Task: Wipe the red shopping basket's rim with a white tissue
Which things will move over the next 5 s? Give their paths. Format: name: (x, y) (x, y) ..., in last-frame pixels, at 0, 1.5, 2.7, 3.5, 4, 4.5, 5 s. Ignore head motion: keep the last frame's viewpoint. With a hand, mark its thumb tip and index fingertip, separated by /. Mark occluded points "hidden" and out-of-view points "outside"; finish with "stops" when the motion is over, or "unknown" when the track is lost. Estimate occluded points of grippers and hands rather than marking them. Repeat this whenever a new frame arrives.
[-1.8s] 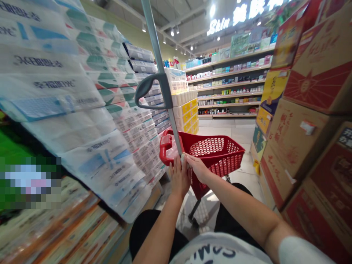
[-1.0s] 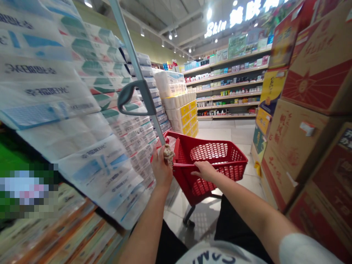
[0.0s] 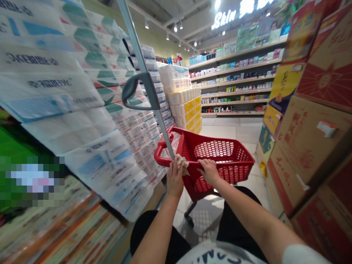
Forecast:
crumpled white tissue: (181, 163) (185, 171) (182, 171) (182, 167) (183, 171) (180, 168) (184, 161)
left hand: (179, 172)/(182, 162) (187, 184)/(188, 172) (186, 181)/(185, 170) (187, 179)/(186, 168) (188, 180)/(187, 169) (187, 178)/(184, 167) (189, 175)/(189, 163)
right hand: (199, 168)/(198, 161) (203, 175)/(198, 161) stops

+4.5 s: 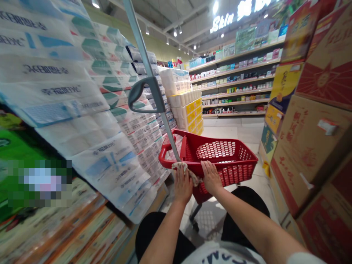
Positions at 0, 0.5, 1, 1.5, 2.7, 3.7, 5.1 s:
crumpled white tissue: (183, 168) (187, 162) (194, 162) (192, 164) (188, 161) stops
left hand: (190, 178)/(187, 167) (192, 175)/(193, 164) (196, 175)/(199, 163) (195, 174)/(196, 161) (195, 174)/(199, 165) (190, 172)/(192, 161) (191, 171)/(194, 162)

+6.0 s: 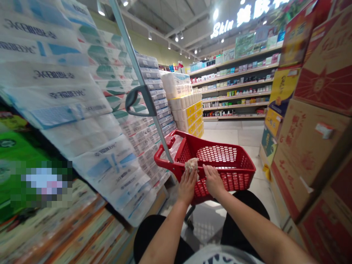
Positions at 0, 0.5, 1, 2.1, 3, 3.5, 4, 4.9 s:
crumpled white tissue: (191, 166) (191, 176) (193, 179) stops
left hand: (192, 181)/(197, 171) (187, 187)/(192, 179) (193, 191)/(196, 183) (197, 188)/(200, 180) (199, 183)/(201, 180) (200, 184)/(201, 179) (197, 191)/(202, 181) (194, 189)/(196, 177)
right hand: (209, 178)/(203, 165) (210, 179)/(204, 166) (210, 178)/(204, 165) (206, 182)/(200, 175) (204, 179)/(203, 178) (205, 180)/(203, 178) (206, 180)/(203, 178) (209, 181)/(202, 167)

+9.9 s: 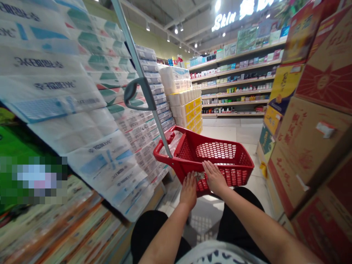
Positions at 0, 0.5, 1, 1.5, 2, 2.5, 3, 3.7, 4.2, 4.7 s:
red shopping basket cart: (207, 160) (206, 160) (205, 159) (202, 159) (199, 160) (195, 159) stops
crumpled white tissue: (197, 176) (199, 183) (199, 182) (208, 168) (215, 169) (206, 168) (211, 168) (206, 168) (218, 168) (214, 170)
left hand: (195, 189)/(196, 175) (196, 197)/(200, 182) (197, 183)/(199, 178) (197, 164)/(198, 158) (195, 163)/(196, 164) (193, 168)/(196, 161) (193, 170)/(195, 162) stops
right hand: (210, 177)/(203, 163) (208, 178)/(203, 163) (204, 194)/(199, 178) (213, 169)/(206, 161) (220, 170)/(215, 163) (208, 171)/(205, 162) (214, 172)/(209, 163) (210, 173)/(206, 162) (220, 170)/(217, 168) (218, 172)/(212, 163)

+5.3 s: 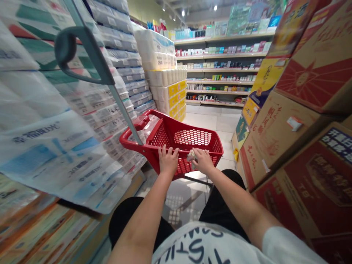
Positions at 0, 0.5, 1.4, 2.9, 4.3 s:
red shopping basket cart: (176, 147) (173, 150) (155, 161) (160, 159) (159, 159)
crumpled white tissue: (191, 156) (190, 158) (167, 167) (170, 164) (188, 161)
left hand: (178, 154)/(178, 148) (174, 158)/(176, 154) (160, 166)/(161, 164) (164, 166)/(167, 161) (167, 166)/(172, 160)
right hand: (193, 160)/(192, 148) (193, 160)/(190, 153) (172, 169)/(167, 161) (176, 166)/(170, 158) (189, 160)/(186, 159)

